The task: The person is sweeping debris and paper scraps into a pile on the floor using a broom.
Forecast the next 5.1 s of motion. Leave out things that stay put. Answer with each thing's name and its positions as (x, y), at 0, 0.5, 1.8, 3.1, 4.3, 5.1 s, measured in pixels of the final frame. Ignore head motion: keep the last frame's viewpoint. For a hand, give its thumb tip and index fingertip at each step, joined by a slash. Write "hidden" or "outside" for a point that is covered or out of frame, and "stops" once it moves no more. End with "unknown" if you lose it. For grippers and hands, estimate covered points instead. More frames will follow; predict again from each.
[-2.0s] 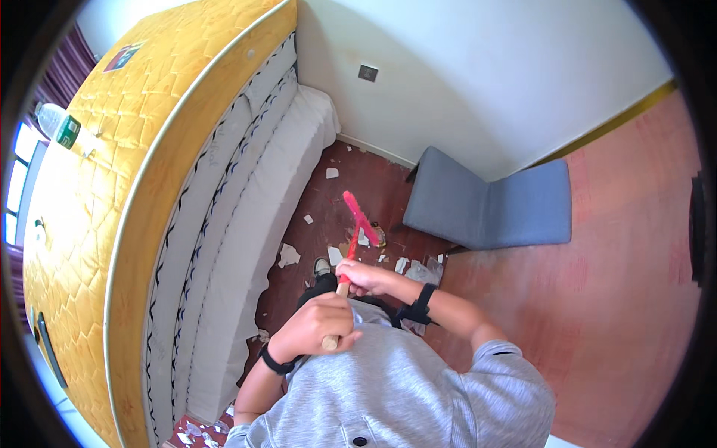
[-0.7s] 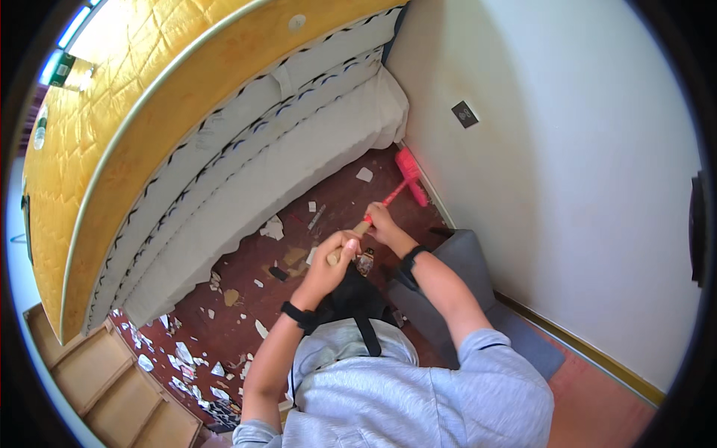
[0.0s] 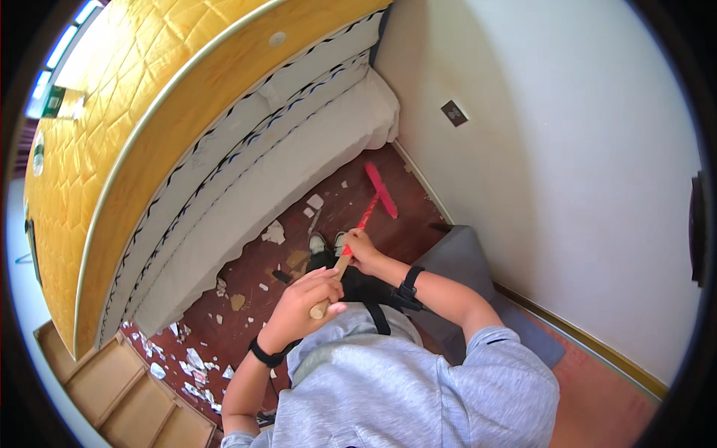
red broom with wooden handle: (362, 224) (357, 194) (376, 204) (278, 351) (274, 330) (293, 385)
left hand: (346, 305)/(332, 300) (329, 236)/(329, 239) (448, 277)/(429, 276) (335, 400)/(324, 404) (258, 404)/(250, 395) (253, 425)/(259, 425)
right hand: (342, 235)/(344, 235) (338, 211)/(340, 210) (373, 231)/(377, 234) (298, 341)/(302, 340) (271, 319)/(274, 309) (288, 371)/(288, 370)

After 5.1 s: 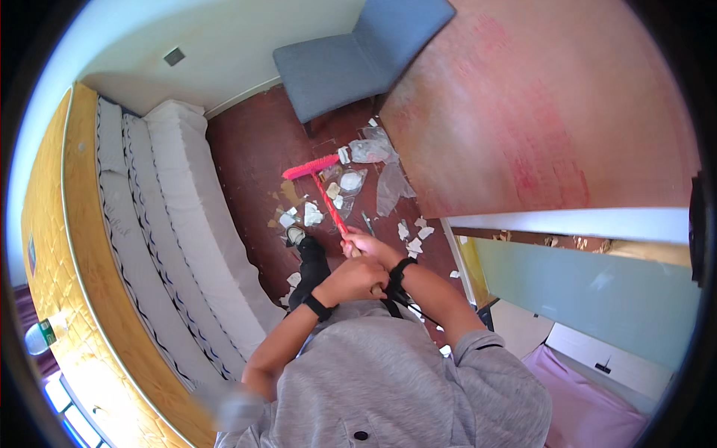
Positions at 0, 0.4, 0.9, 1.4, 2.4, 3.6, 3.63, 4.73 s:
red broom with wooden handle: (337, 220) (387, 254) (393, 152) (420, 164) (444, 175) (448, 270) (447, 265) (421, 199)
crumpled clear plastic bag: (369, 150) (369, 150) (369, 150) (380, 167) (372, 236) stops
left hand: (380, 297)/(378, 286) (448, 331)/(449, 325) (435, 215)/(444, 210) (473, 229)/(481, 226) (494, 226)/(493, 220) (505, 331)/(502, 330) (505, 327)/(503, 326) (497, 241)/(489, 239)
right hand: (340, 232)/(339, 231) (389, 266)/(395, 277) (394, 167)/(392, 173) (424, 192)/(423, 195) (442, 191)/(447, 197) (427, 260)/(428, 263) (427, 254)/(428, 258) (411, 213)/(413, 216)

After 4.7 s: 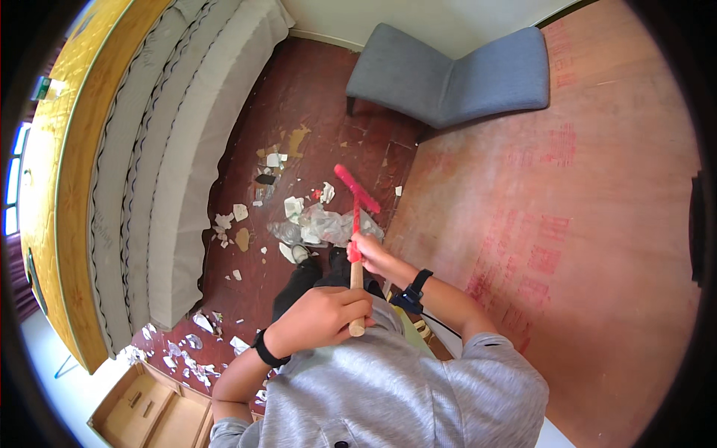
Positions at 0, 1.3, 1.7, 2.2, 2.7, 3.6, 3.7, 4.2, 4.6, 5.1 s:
red broom with wooden handle: (356, 227) (333, 274) (328, 321) (357, 344) (296, 362) (210, 362) (209, 360) (239, 287) (225, 305) (203, 336)
crumpled clear plastic bag: (329, 226) (329, 226) (329, 226) (329, 226) (329, 226) (329, 226) (329, 226) (329, 226) (262, 238) (239, 312)
left hand: (369, 323)/(363, 314) (302, 357)/(299, 346) (316, 405)/(310, 397) (340, 413)/(336, 406) (285, 435)/(281, 428) (216, 436)/(208, 429) (215, 436)/(206, 428) (220, 356)/(217, 350) (222, 370)/(219, 371) (230, 400)/(220, 402)
right hand: (351, 236)/(350, 240) (338, 276)/(335, 281) (323, 308)/(322, 308) (347, 322)/(343, 322) (302, 341)/(301, 342) (232, 348)/(233, 352) (233, 346)/(235, 351) (263, 263)/(265, 267) (244, 294)/(251, 303) (231, 321)/(239, 324)

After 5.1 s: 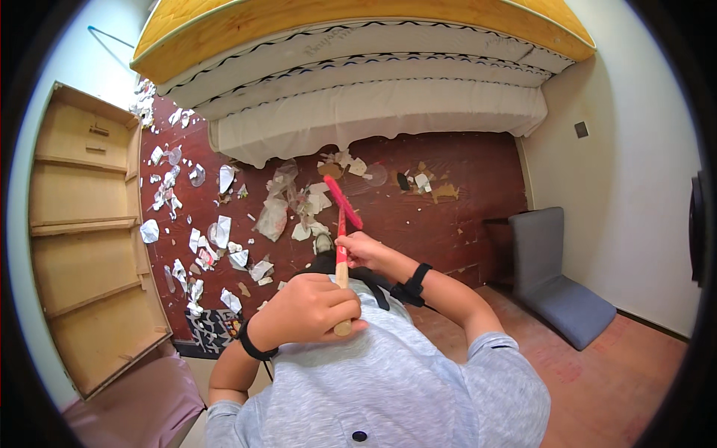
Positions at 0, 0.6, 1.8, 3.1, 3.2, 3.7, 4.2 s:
red broom with wooden handle: (342, 233) (414, 242) (394, 196) (314, 169) (323, 173) (372, 175) (332, 196)
left hand: (361, 324)/(347, 315) (286, 379)/(323, 381) (372, 209)/(354, 185) (309, 209)/(294, 201) (315, 208)/(301, 200) (345, 192)/(339, 193) (334, 228)/(323, 228)
right hand: (337, 241)/(340, 252) (416, 243)/(414, 248) (383, 188)/(382, 195) (316, 195)/(316, 199) (326, 196)/(326, 200) (366, 186)/(366, 189) (319, 201)/(321, 208)

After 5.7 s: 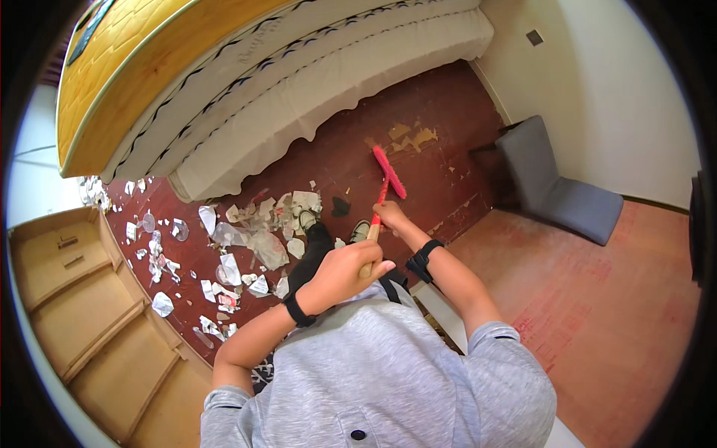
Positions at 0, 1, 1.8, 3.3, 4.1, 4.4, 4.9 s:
red broom with wooden handle: (381, 204) (310, 248) (354, 285) (390, 374) (365, 395) (332, 411) (362, 382)
left hand: (389, 268)/(372, 269) (305, 318)/(299, 321) (335, 374)/(326, 363) (373, 427)/(369, 420) (340, 440)/(337, 433) outside (330, 430)/(328, 425)
right hand: (370, 208)/(371, 213) (300, 246)/(304, 254) (356, 276)/(356, 275) (371, 356)/(367, 360) (358, 372)/(357, 371) (322, 387)/(320, 389) (350, 364)/(353, 360)

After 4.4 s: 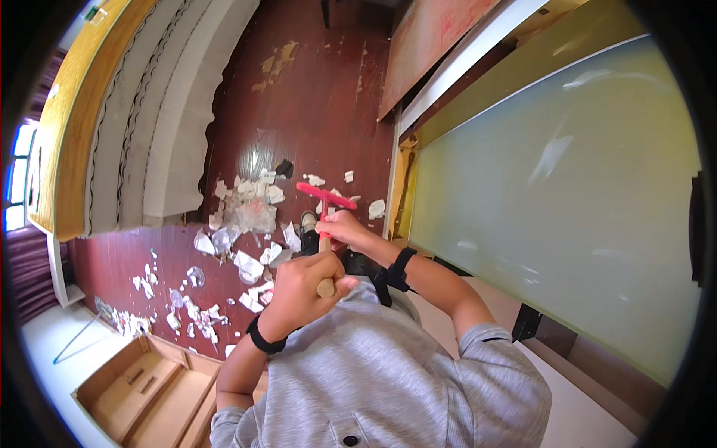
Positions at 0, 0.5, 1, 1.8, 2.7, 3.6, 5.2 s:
red broom with wooden handle: (324, 222) (371, 194) (330, 232) (268, 249) (333, 357) (330, 379) (290, 387)
left hand: (354, 279)/(335, 279) (380, 277)/(369, 271) (338, 314)/(323, 307) (255, 342)/(244, 328) (307, 435)/(311, 431) (273, 417)/(277, 415) (285, 447)/(283, 444)
right hand: (318, 225)/(323, 234) (360, 205)/(363, 201) (319, 244)/(321, 246) (278, 257)/(278, 258) (322, 343)/(322, 342) (326, 364)/(327, 363) (292, 364)/(292, 362)

